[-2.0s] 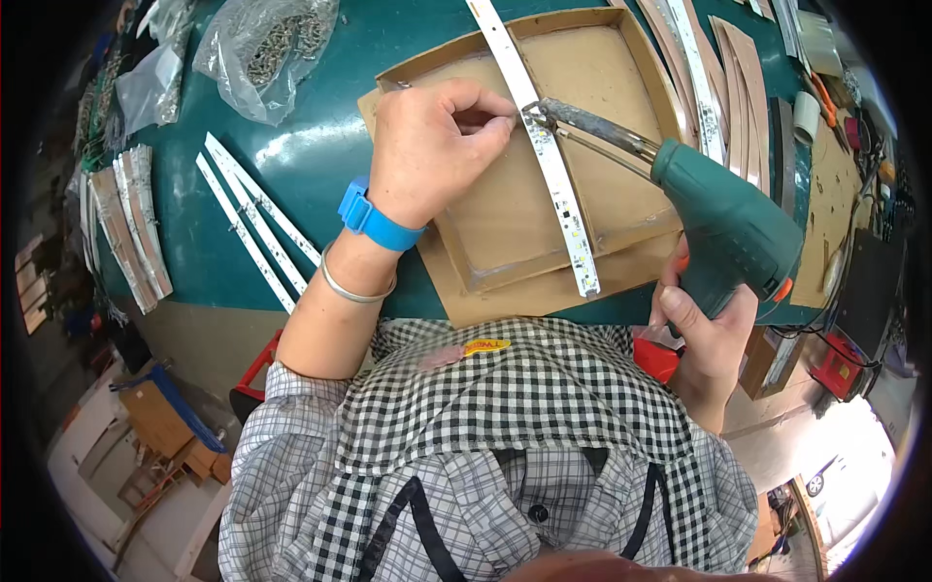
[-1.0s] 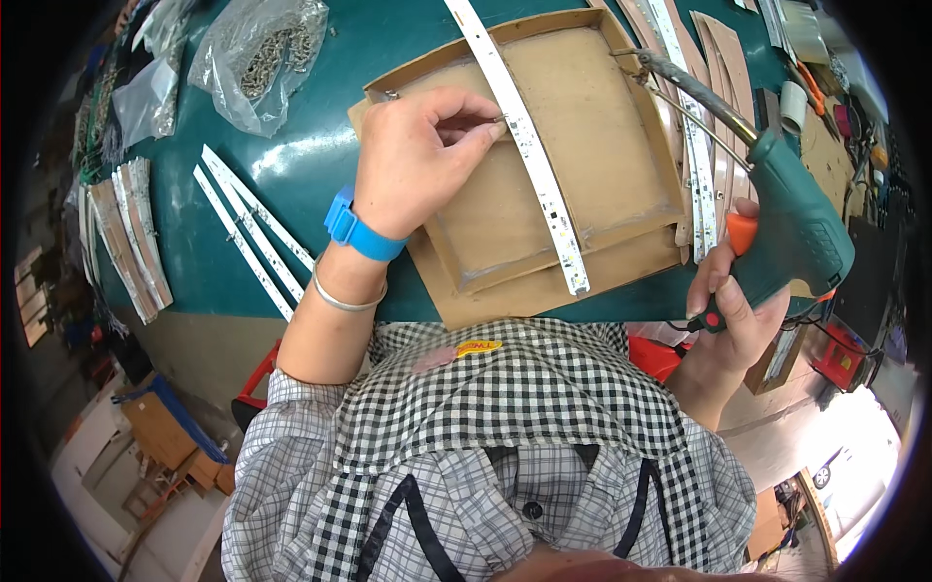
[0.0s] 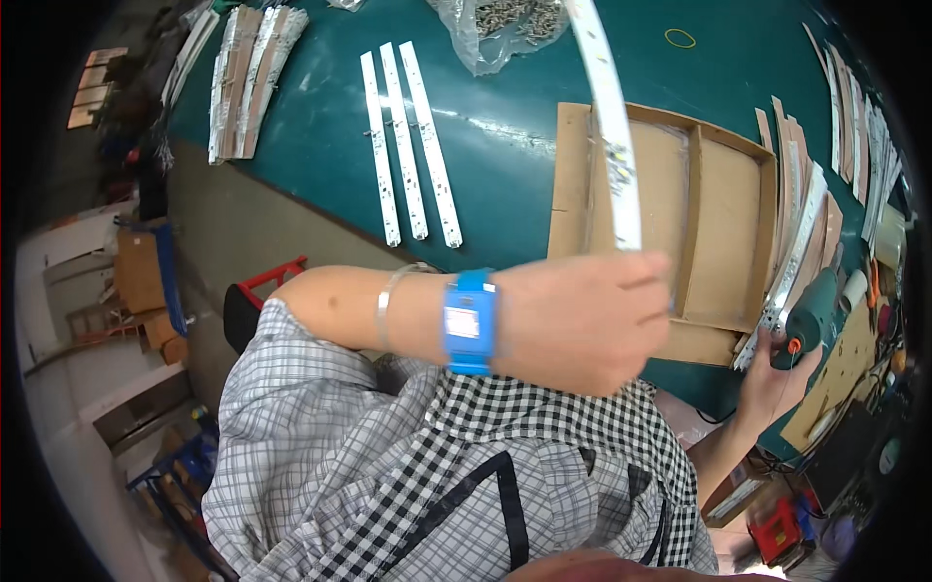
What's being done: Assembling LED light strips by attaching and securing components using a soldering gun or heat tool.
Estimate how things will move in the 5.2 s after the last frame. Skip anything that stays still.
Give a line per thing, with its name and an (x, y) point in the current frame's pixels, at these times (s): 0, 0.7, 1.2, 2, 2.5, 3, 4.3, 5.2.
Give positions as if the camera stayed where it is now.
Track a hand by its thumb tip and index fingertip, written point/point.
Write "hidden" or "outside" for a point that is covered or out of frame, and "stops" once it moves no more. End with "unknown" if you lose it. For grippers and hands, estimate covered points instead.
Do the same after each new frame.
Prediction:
green soldering gun: (810, 313) (842, 366) (774, 292) (713, 261) (770, 276) (776, 263) (789, 249) (755, 224)
white LED strip: (616, 153) (430, 139) (443, 132) stops
white LED strip: (797, 255) (808, 285) (705, 213) (695, 207) (695, 213) stops
small metal connector pin: hidden hidden hidden hidden hidden (642, 201) (679, 250) (673, 191)
left hand: (603, 352)/(606, 336) (442, 245)/(460, 243) (547, 174)/(563, 160) (614, 124)/(616, 116) (625, 175)/(637, 166) (635, 213)/(638, 193) (659, 245)/(662, 232) (671, 192)/(671, 184)
right hand: (771, 331)/(810, 326) (782, 351)/(810, 347) (693, 309)/(735, 287) (667, 313)/(730, 269) (690, 307)/(717, 295) (688, 296)/(723, 272) (691, 259)/(713, 248) (691, 262)/(737, 234)

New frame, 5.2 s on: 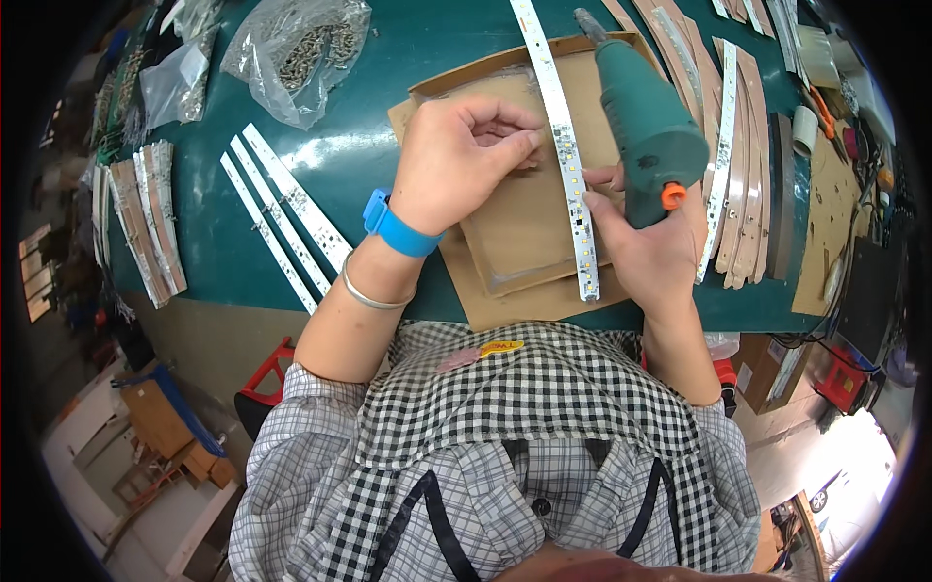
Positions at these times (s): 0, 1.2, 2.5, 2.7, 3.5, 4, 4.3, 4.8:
green soldering gun: (645, 119) (696, 130) (746, 212) (729, 210) (728, 213) (734, 205) (723, 208) (786, 202)
left hand: (532, 137)/(532, 127) (536, 125)/(537, 86) (524, 134)/(532, 123) stops
right hand: (592, 195)/(629, 141) (621, 197)/(644, 185) (699, 295)/(720, 218) (683, 296)/(704, 227) (682, 295)/(697, 237) (685, 291)/(706, 219) (681, 294)/(697, 225) (739, 287)/(745, 204)

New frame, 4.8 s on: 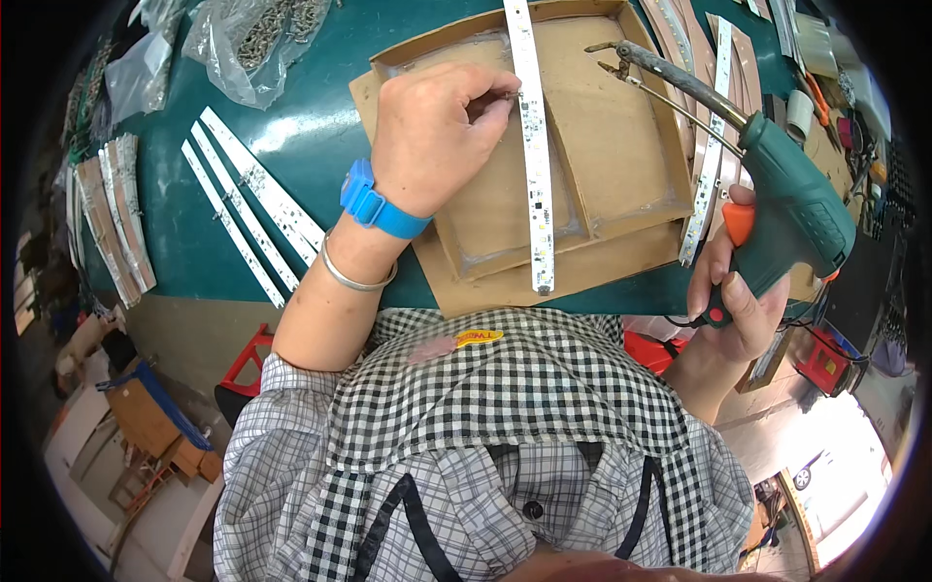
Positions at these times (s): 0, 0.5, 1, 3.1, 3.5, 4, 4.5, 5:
green soldering gun: (786, 186) (836, 205) (757, 155) (778, 222) (634, 209) (694, 144) (695, 138) (659, 191)
white LED strip: (533, 128) (531, 125) (464, 123) (261, 183) stops
white LED strip: (715, 138) (715, 138) (715, 138) (627, 109) (529, 119) (530, 105) stops
small metal connector pin: (515, 96) (513, 96) (437, 110) hidden hidden hidden hidden hidden
small metal connector pin: hidden (461, 98) hidden hidden (451, 137) (560, 216) (574, 214) (502, 98)
left hand: (499, 100)/(509, 83) (521, 256)/(564, 231) (510, 278)/(524, 252) (433, 98)/(433, 93) (447, 153)/(450, 98) (528, 217)/(575, 153) (549, 224)/(552, 203) (486, 101)/(486, 86)
right hand: (736, 275)/(740, 185) (743, 234)/(793, 196) (708, 195)/(763, 173) (659, 254)/(712, 215) (572, 267)/(633, 204) (573, 232)/(606, 187) (577, 220)/(618, 167) (586, 268)/(664, 195)

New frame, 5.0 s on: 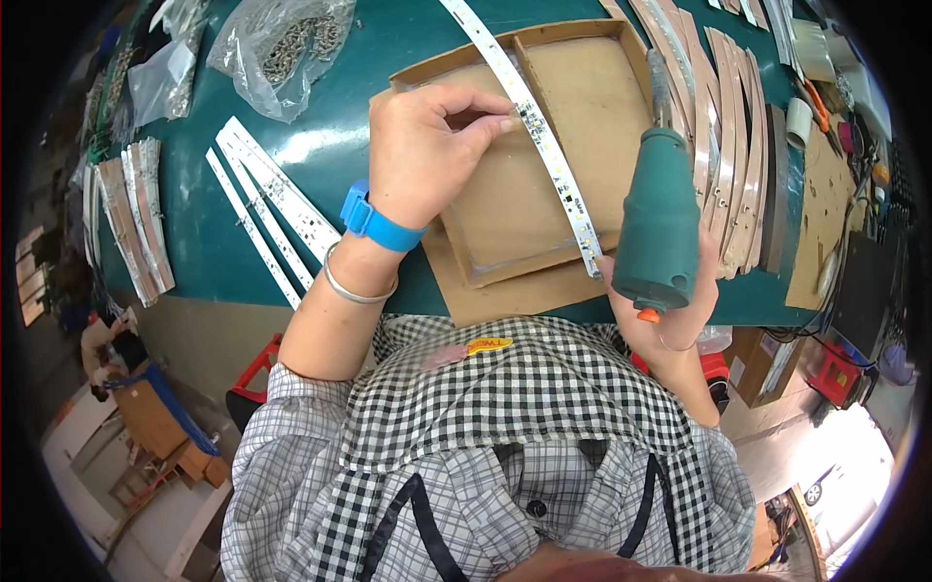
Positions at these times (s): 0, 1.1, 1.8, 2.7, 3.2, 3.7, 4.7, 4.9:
green soldering gun: (660, 204) (659, 182) (720, 198) (706, 207) (784, 204) (816, 219) (737, 141) (743, 142)
white LED strip: (536, 124) (542, 138) (542, 138) (542, 138) (542, 138) (535, 134) (328, 184) (246, 216)
left hand: (500, 120)/(499, 106) (500, 121)/(507, 108) (499, 122)/(505, 112) (504, 122)/(508, 110) (507, 124)/(510, 102) (555, 257)/(584, 240) (348, 325)/(347, 297) (281, 258)/(277, 252)
right hand: (592, 277)/(665, 207) (607, 247)/(632, 201) (670, 284)/(696, 201) (662, 289)/(677, 223) (730, 285)/(743, 201) (739, 238)/(781, 214) (717, 187)/(754, 155) (721, 188)/(755, 158)

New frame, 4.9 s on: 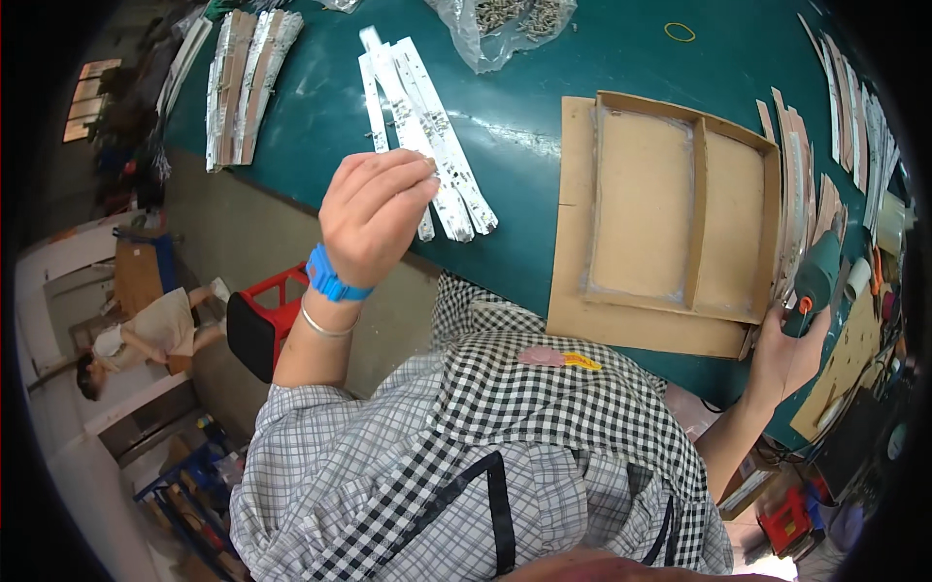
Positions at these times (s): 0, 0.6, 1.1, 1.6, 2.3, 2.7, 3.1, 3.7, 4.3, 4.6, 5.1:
green soldering gun: (815, 276) (820, 296) (763, 294) (806, 314) (807, 304) (810, 301) (818, 287) (812, 286) (811, 282) (788, 290) (786, 289)
white LED strip: hidden (723, 221) (675, 214) (683, 214) stops
small metal connector pin: hidden hidden hidden hidden hidden hidden (707, 263) (703, 283) (674, 240) (659, 200) (658, 198)
left hand: (423, 188)/(431, 180) (426, 202)/(443, 194) (614, 115)/(613, 110) (614, 126)/(620, 124) (588, 126)/(591, 123) (614, 143)/(608, 138) (704, 256)/(715, 255) (688, 281)/(699, 264) (664, 245)/(670, 227) (642, 189)/(652, 181) (643, 190)/(651, 182)
right hand: (786, 305)/(819, 293) (744, 324)/(784, 296) (686, 318)/(716, 306) (730, 321)/(767, 309) (727, 320)/(775, 288) (732, 321)/(769, 299) (714, 309)/(779, 262) (695, 302)/(775, 248) (704, 291)/(774, 248) (707, 305)/(741, 286) (712, 306)/(736, 294)

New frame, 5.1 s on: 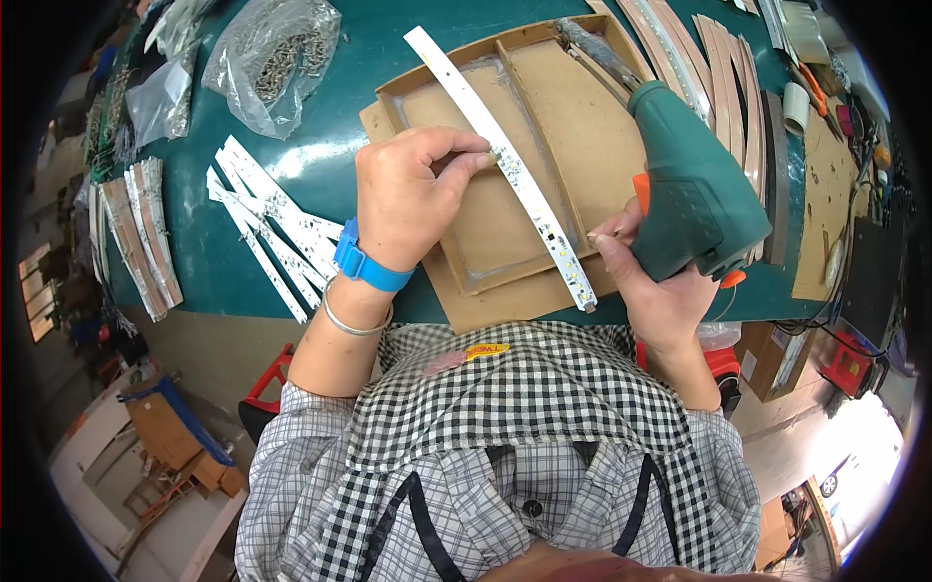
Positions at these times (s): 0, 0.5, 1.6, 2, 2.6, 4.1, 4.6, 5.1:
green soldering gun: (689, 170) (689, 168) (690, 211) (692, 210) (738, 197) (748, 163) (749, 164) (851, 189)
white LED strip: (508, 160) (508, 160) (508, 160) (508, 160) (508, 160) (508, 160) (240, 233) hidden
white LED strip: (253, 246) (253, 246) (253, 246) (253, 246) (253, 246) (253, 246) (241, 246) (218, 234)
white LED strip: hidden hidden hidden hidden hidden hidden (251, 230) (227, 223)
white LED strip: hidden hidden hidden hidden hidden hidden (265, 209) (237, 209)
left hand: (473, 154)/(476, 142) (475, 157)/(478, 144) (477, 163)/(481, 151) (477, 161)/(479, 151) (474, 162)/(474, 144) (339, 240)/(336, 201) (339, 261)/(329, 253) (339, 116)/(333, 102)
right hand: (604, 237)/(625, 209) (605, 234)/(624, 213) (645, 300)/(669, 232) (645, 297)/(669, 229) (681, 288)/(700, 198) (679, 251)/(707, 173) (679, 248)/(700, 170) (773, 222)/(812, 178)

